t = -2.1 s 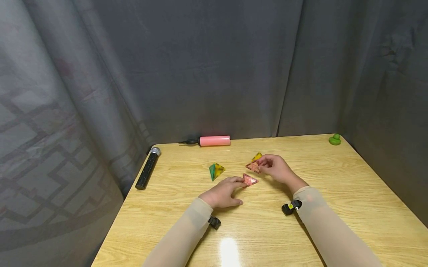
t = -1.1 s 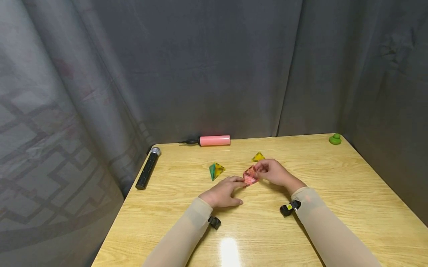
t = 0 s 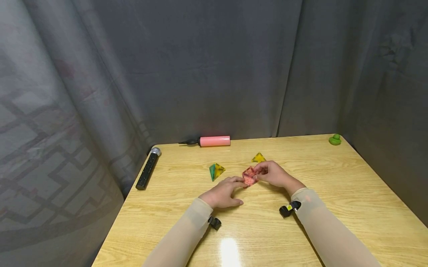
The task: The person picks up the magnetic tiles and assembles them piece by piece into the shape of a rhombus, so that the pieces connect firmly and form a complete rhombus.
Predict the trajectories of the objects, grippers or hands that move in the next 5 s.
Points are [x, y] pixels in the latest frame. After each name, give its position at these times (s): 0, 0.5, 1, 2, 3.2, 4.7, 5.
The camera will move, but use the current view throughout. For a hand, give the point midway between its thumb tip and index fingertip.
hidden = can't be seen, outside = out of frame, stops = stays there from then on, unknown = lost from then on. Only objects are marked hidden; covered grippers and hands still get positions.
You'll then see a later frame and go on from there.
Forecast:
yellow triangular magnetic tile: [259, 158] [259, 158] [258, 158] [265, 167] [273, 168] stops
right hand: [257, 177] [264, 168] [267, 166] [275, 170] stops

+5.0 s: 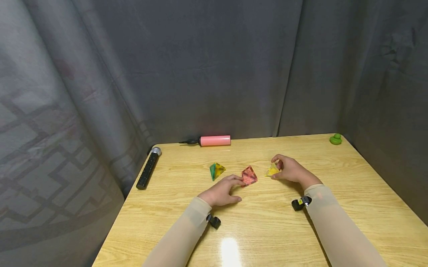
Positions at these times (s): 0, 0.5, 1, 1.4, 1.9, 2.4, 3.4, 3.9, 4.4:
yellow triangular magnetic tile: [273, 171] [269, 170] [269, 166] [267, 161] [265, 161] [260, 167] [252, 176] [250, 179] [249, 180]
right hand: [275, 171] [277, 168] [276, 163] [276, 160] [274, 159] [269, 165] [258, 175] [257, 177] [255, 178]

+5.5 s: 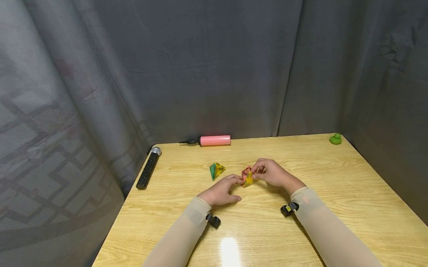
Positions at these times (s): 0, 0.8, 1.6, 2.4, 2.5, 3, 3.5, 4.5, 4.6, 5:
pink triangular magnetic tile: [247, 171] [247, 172] [246, 174] [252, 169] [253, 169] [256, 167] [256, 166] [256, 166] [256, 166] [254, 169]
pink triangular magnetic tile: [244, 179] [244, 179] [245, 180] [251, 176] stops
yellow triangular magnetic tile: [249, 179] [248, 179] [249, 178] [255, 174] stops
right hand: [254, 177] [255, 176] [250, 179] [257, 174] [258, 173] [263, 170] [264, 170] [264, 171] stops

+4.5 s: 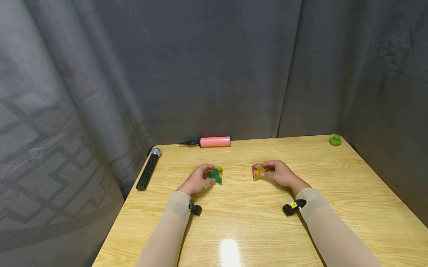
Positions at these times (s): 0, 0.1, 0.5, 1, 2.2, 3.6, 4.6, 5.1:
pink triangular magnetic tile: [256, 168] [256, 168] [254, 170] [250, 173] [246, 176] [244, 176] hidden hidden
pink triangular magnetic tile: [254, 174] [254, 174] [252, 177] [249, 180] [244, 182] hidden hidden hidden
yellow triangular magnetic tile: [259, 172] [259, 172] [257, 174] [253, 177] [249, 181] [247, 181] stops
green and yellow magnetic tile pyramid: [216, 175] [217, 175] [219, 177] [225, 180] [232, 182] [235, 183] stops
left hand: [217, 174] [218, 175] [221, 177] [227, 179] [235, 183] stops
right hand: [263, 172] [263, 172] [261, 174] [258, 177] [253, 181] [253, 181] [252, 179] [252, 177]

